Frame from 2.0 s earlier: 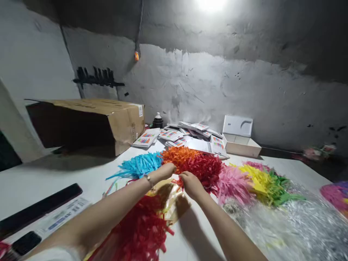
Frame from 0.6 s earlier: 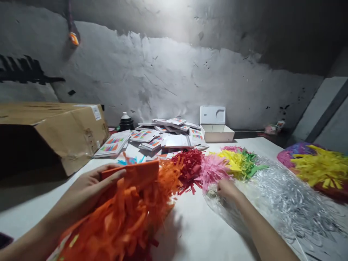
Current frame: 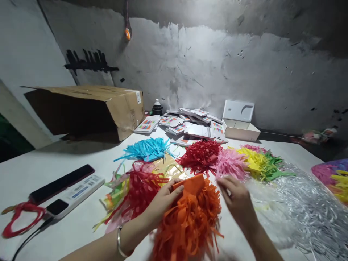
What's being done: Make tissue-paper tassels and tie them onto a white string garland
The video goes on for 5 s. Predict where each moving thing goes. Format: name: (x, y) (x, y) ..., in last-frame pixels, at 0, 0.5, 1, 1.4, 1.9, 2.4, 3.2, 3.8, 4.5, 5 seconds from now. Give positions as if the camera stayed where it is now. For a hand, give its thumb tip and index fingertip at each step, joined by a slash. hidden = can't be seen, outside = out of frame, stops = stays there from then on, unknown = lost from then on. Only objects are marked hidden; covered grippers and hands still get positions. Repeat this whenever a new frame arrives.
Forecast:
thick stack of orange fringed tissue paper: (190, 210) (191, 217) (193, 217) (193, 223) (191, 222) (190, 220) (191, 219) stops
left hand: (187, 186)/(187, 185) (193, 211)/(194, 198) (193, 211)/(196, 200) (192, 211)/(197, 203) (189, 210)/(194, 202) (193, 211)/(198, 201) (191, 211)/(197, 202) (191, 210)/(197, 201) (195, 215)/(198, 196) (194, 216)/(203, 200)
right hand: (218, 185)/(213, 182) (198, 209)/(196, 213) (199, 217)/(195, 209) (203, 211)/(200, 214) (208, 210)/(206, 198) (203, 214)/(199, 212) (201, 217)/(199, 210) (206, 216)/(201, 215) (207, 216)/(202, 216) (206, 211)/(199, 196)

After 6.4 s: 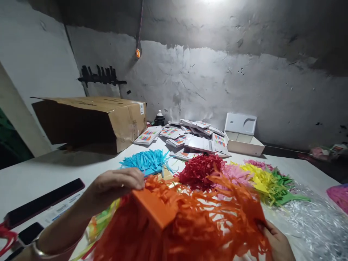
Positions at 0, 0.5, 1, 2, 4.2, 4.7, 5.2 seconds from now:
thick stack of orange fringed tissue paper: (155, 214) (175, 141) (177, 165) stops
orange fringed tissue tassel sheet: (245, 214) (232, 219) (217, 224) outside outside outside outside
left hand: (134, 191)/(140, 192) (164, 144)/(166, 143) (200, 222)/(204, 193) unknown

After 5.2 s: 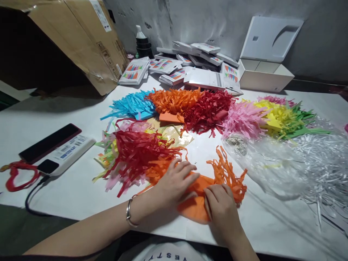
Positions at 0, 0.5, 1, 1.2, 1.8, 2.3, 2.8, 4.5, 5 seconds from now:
orange fringed tissue tassel sheet: (198, 196) (197, 196) (195, 194) (194, 196) (195, 197) (193, 197) (196, 197) (239, 185) (254, 180)
left hand: (195, 187)/(197, 177) (188, 184)/(187, 187) (191, 184)/(189, 179) (190, 187)/(191, 190) (187, 186)/(185, 189) (191, 190)/(188, 192) (188, 191)/(186, 194) unknown
right hand: (209, 194)/(202, 192) (211, 191)/(208, 194) (205, 191)/(201, 195) (201, 190)/(197, 190) (211, 194)/(207, 196) (200, 194)/(196, 194) (211, 200)/(201, 199) (293, 184)/(280, 178) (279, 175)/(274, 169)

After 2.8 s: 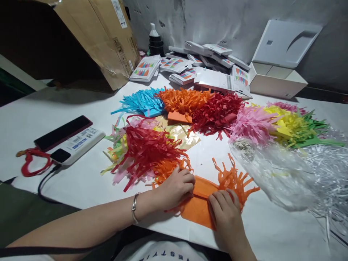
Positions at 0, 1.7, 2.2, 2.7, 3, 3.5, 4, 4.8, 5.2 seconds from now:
orange fringed tissue tassel sheet: (200, 199) (249, 191) (265, 188) (265, 185) (260, 183) (264, 181) (270, 182) (271, 183) (237, 198)
right hand: (216, 203)/(206, 201) (306, 195)/(292, 188) (292, 185)/(288, 178) (276, 174)/(275, 166) (273, 175)/(282, 162) (273, 170)/(266, 158) (289, 170)/(276, 164) (291, 177)/(276, 173) (259, 184)/(248, 186)

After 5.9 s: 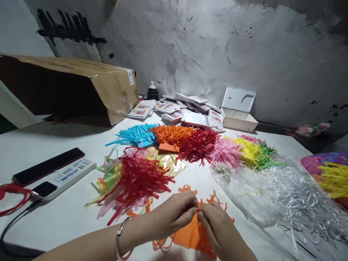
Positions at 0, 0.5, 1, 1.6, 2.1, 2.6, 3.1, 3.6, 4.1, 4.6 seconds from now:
orange fringed tissue tassel sheet: (189, 231) (181, 230) (179, 230) (192, 223) (190, 219) (190, 221) (193, 220) (191, 215) stops
loose orange fringed tissue sheets: hidden hidden (162, 183) (144, 168) stops
left hand: (193, 210)/(193, 216) (186, 214)/(183, 220) (131, 171)/(134, 173) (181, 225)/(183, 221) (172, 205)/(176, 204) (179, 236)/(185, 239) (181, 210)/(179, 215) (183, 212)/(187, 209) (183, 219)/(181, 223) (183, 207)/(179, 212)
right hand: (200, 215)/(201, 227) (187, 221)/(185, 224) (193, 224)/(195, 206) (206, 229)/(207, 217) (196, 245)/(191, 232) (201, 242)/(193, 234) (209, 213)/(208, 214) (197, 228)/(190, 223) (201, 225)/(198, 229) (203, 215)/(200, 213)

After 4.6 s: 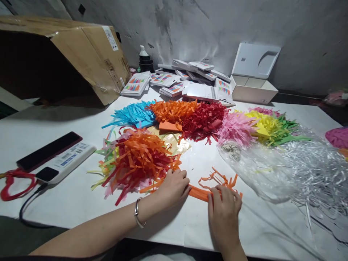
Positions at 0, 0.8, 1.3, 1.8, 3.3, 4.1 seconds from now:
orange fringed tissue tassel sheet: (199, 194) (197, 198) (195, 196) (194, 197) (192, 194) (234, 173)
left hand: (189, 185)/(185, 190) (187, 196)/(185, 202) (190, 197)/(187, 200) (190, 196)/(189, 200) (194, 180)/(198, 171) (250, 164)/(238, 164)
right hand: (210, 194)/(207, 192) (210, 201)/(206, 203) (201, 200)/(196, 202) (200, 199)/(196, 204) (200, 192)/(197, 197) (244, 161)/(237, 158)

